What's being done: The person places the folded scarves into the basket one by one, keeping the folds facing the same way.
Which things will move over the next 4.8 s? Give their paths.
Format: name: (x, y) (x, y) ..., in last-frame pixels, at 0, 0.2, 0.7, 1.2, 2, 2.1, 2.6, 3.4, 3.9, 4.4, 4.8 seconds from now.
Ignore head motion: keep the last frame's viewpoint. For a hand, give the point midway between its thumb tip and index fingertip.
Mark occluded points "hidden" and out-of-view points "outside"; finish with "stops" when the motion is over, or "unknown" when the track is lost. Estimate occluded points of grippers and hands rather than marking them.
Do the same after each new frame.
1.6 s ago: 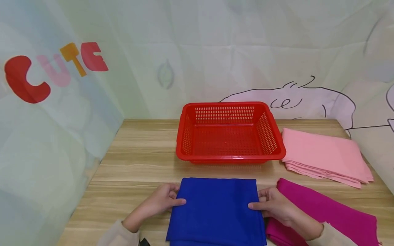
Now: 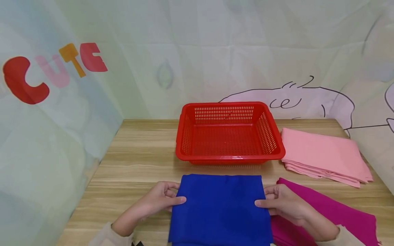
folded blue scarf: (221, 209) (223, 207) (226, 206) (227, 202) (228, 192) (228, 190) (228, 180) (229, 169) (230, 157) (230, 149) (229, 143)
left hand: (179, 193) (180, 191) (180, 188) (181, 184) (179, 174) (179, 172) (179, 162) (181, 151) (181, 141) (181, 135) (181, 128)
right hand: (247, 200) (250, 198) (266, 196) (263, 192) unknown

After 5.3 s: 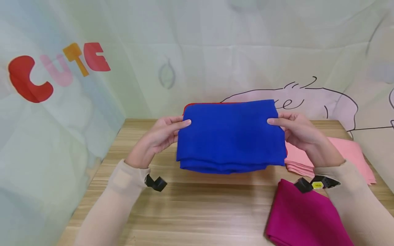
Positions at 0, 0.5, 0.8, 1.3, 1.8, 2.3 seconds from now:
folded blue scarf: (231, 136) (231, 131) (232, 127) (231, 123) (231, 119) (232, 117)
left hand: (183, 122) (185, 117) (187, 114) (188, 109) (189, 106) (192, 105)
right hand: (262, 123) (261, 117) (261, 114) (257, 110) (255, 108) (255, 107)

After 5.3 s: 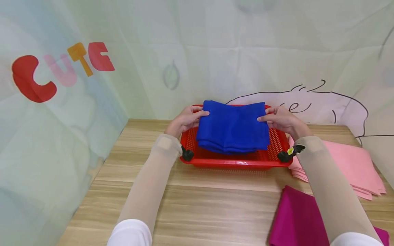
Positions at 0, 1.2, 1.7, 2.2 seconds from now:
left hand: (199, 111) (200, 114) (201, 117) (201, 122)

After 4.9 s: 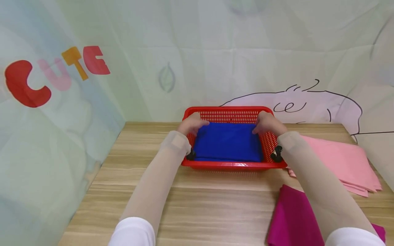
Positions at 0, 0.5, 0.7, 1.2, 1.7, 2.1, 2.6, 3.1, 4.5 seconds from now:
left hand: (198, 123) (200, 119) (201, 116) (202, 114) (199, 113) (193, 113) (184, 116) (175, 117) (175, 126)
right hand: (245, 129) (243, 122) (245, 118) (251, 114) (254, 118) (257, 123) (261, 134) (262, 155) (264, 215)

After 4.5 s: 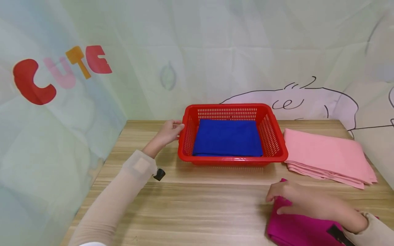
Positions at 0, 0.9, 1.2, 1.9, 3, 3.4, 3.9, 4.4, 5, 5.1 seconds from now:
folded magenta scarf: (320, 222) (320, 222) (320, 222) (320, 222) (323, 215) (320, 216) (317, 214) (312, 213) (305, 212) (304, 212)
right hand: (263, 207) (262, 219) (264, 220) (264, 220) (264, 217) (262, 216) (258, 217) (256, 217) (251, 217) (250, 217)

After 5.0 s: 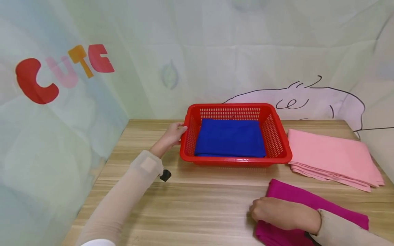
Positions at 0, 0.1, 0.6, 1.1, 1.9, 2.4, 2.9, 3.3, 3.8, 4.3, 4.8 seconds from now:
folded magenta scarf: (311, 217) (311, 217) (304, 216) (298, 215) (286, 214) (279, 213) (274, 213) (270, 213) (265, 213) (260, 214) (255, 214)
right hand: (253, 219) (253, 219) (247, 219) (242, 220) (231, 222) (225, 223) (220, 225) (217, 225) (214, 227) (210, 228) (206, 232)

